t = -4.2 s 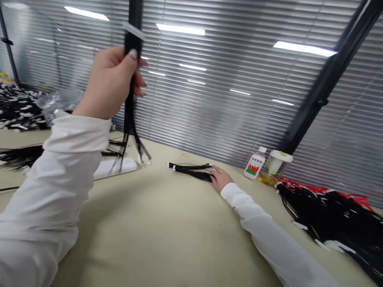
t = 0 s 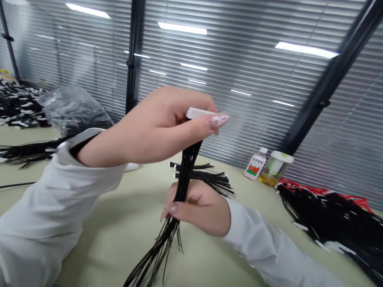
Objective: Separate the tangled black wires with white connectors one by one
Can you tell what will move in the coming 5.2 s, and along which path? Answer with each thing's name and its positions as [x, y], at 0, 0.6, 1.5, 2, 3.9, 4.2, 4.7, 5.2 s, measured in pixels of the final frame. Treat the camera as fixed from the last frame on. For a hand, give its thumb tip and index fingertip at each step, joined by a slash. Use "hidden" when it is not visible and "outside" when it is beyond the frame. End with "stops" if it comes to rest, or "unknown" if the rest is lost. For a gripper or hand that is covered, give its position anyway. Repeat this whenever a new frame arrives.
black wire bundle with white connectors: [183, 182] [227, 194] [231, 225] [228, 218] [243, 231] [230, 226] [230, 227] [238, 225]
left hand: [224, 117]/[214, 135] [208, 167]/[203, 172] [194, 205]/[200, 202] [193, 195]/[191, 199] unknown
right hand: [167, 209]/[163, 214] [249, 215]/[238, 207] [262, 220]/[252, 214] [275, 212]/[263, 206] [244, 226]/[238, 210] [256, 227]/[264, 231] [263, 219]/[265, 226] [260, 216]/[257, 215]

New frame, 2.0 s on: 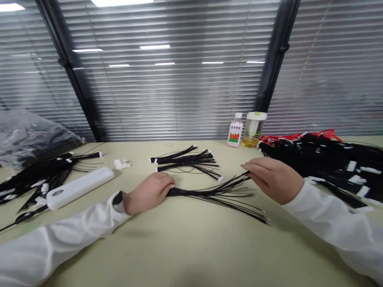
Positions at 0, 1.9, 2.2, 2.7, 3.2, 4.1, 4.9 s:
black wire bundle with white connectors: [211, 194] [222, 201] [214, 200] [214, 201] [220, 196] [199, 180] [212, 175]
right hand: [251, 172]/[240, 170] [222, 197]/[215, 184] [239, 191]/[247, 192] [242, 182]/[246, 187] [241, 181]/[240, 180] [246, 176]/[245, 178] [245, 171]/[244, 172]

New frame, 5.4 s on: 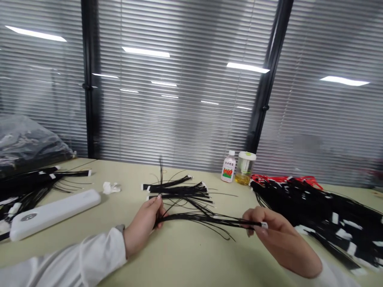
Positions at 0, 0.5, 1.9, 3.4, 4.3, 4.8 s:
black wire bundle with white connectors: [200, 218] [200, 229] [201, 223] [203, 239] [204, 242] [208, 240]
left hand: [165, 195]/[162, 211] [169, 200]/[163, 214] [169, 205]/[166, 207] [173, 204]/[169, 212] [173, 214]/[175, 218] [183, 229]/[186, 231]
right hand: [256, 227]/[258, 229] [247, 251]/[251, 254] [280, 230]/[262, 214] [263, 241]/[253, 221] [272, 246]/[254, 200] [273, 239]/[252, 190]

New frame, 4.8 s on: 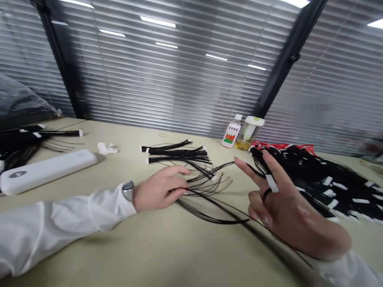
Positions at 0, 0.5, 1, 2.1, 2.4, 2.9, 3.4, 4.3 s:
black wire bundle with white connectors: [212, 199] [199, 163] [209, 151] [205, 163] [206, 165] [205, 169] [205, 173] [202, 190]
left hand: [185, 188]/[188, 190] [183, 158]/[180, 163] [190, 158]/[185, 163] [169, 171]/[166, 180] [171, 166]/[164, 175] [173, 167]/[164, 177] [173, 171]/[164, 180] [176, 175]/[170, 183]
right hand: [296, 204]/[269, 153] [229, 132]/[229, 125] [245, 125]/[231, 111] [254, 147]/[246, 139] [268, 153]/[249, 143] [268, 154]/[247, 145] [262, 156]/[247, 149] [229, 174]/[223, 167]

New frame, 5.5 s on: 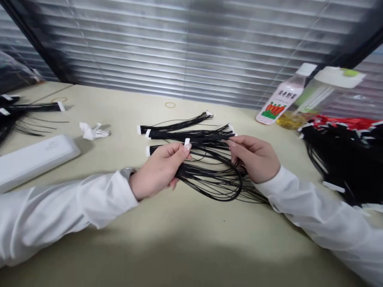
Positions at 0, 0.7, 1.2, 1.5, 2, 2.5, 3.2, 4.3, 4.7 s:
left hand: [191, 146]/[188, 162] [190, 146]/[186, 162] [185, 142]/[184, 156] [193, 150]/[185, 162] [196, 155]/[187, 166] [197, 159]/[188, 171] [198, 162]/[191, 174] [198, 161]/[195, 173] [196, 160]/[194, 171]
right hand: [228, 144]/[225, 146] [222, 167]/[218, 165] [222, 165]/[220, 172] [214, 171]/[219, 169] [213, 170]/[211, 170] [211, 173]/[208, 174] stops

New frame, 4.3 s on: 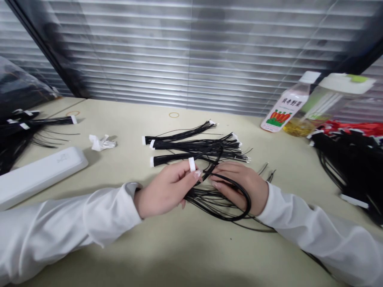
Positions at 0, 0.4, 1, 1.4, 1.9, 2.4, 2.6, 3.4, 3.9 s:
black wire bundle with white connectors: [218, 195] [219, 194] [218, 182] [218, 184] [219, 185] [222, 191] [224, 194] [225, 194] [224, 189]
left hand: [202, 173]/[199, 185] [199, 172]/[198, 183] [194, 159]/[190, 171] [195, 162]/[192, 172] [195, 162]/[192, 172] [195, 166]/[190, 178] [194, 168]/[189, 181] [194, 165]/[191, 177] [191, 163]/[189, 171]
right hand: [216, 185]/[212, 185] [217, 185]/[213, 184] [222, 183]/[215, 183] [217, 187]/[217, 193] [217, 186]/[218, 195] unknown

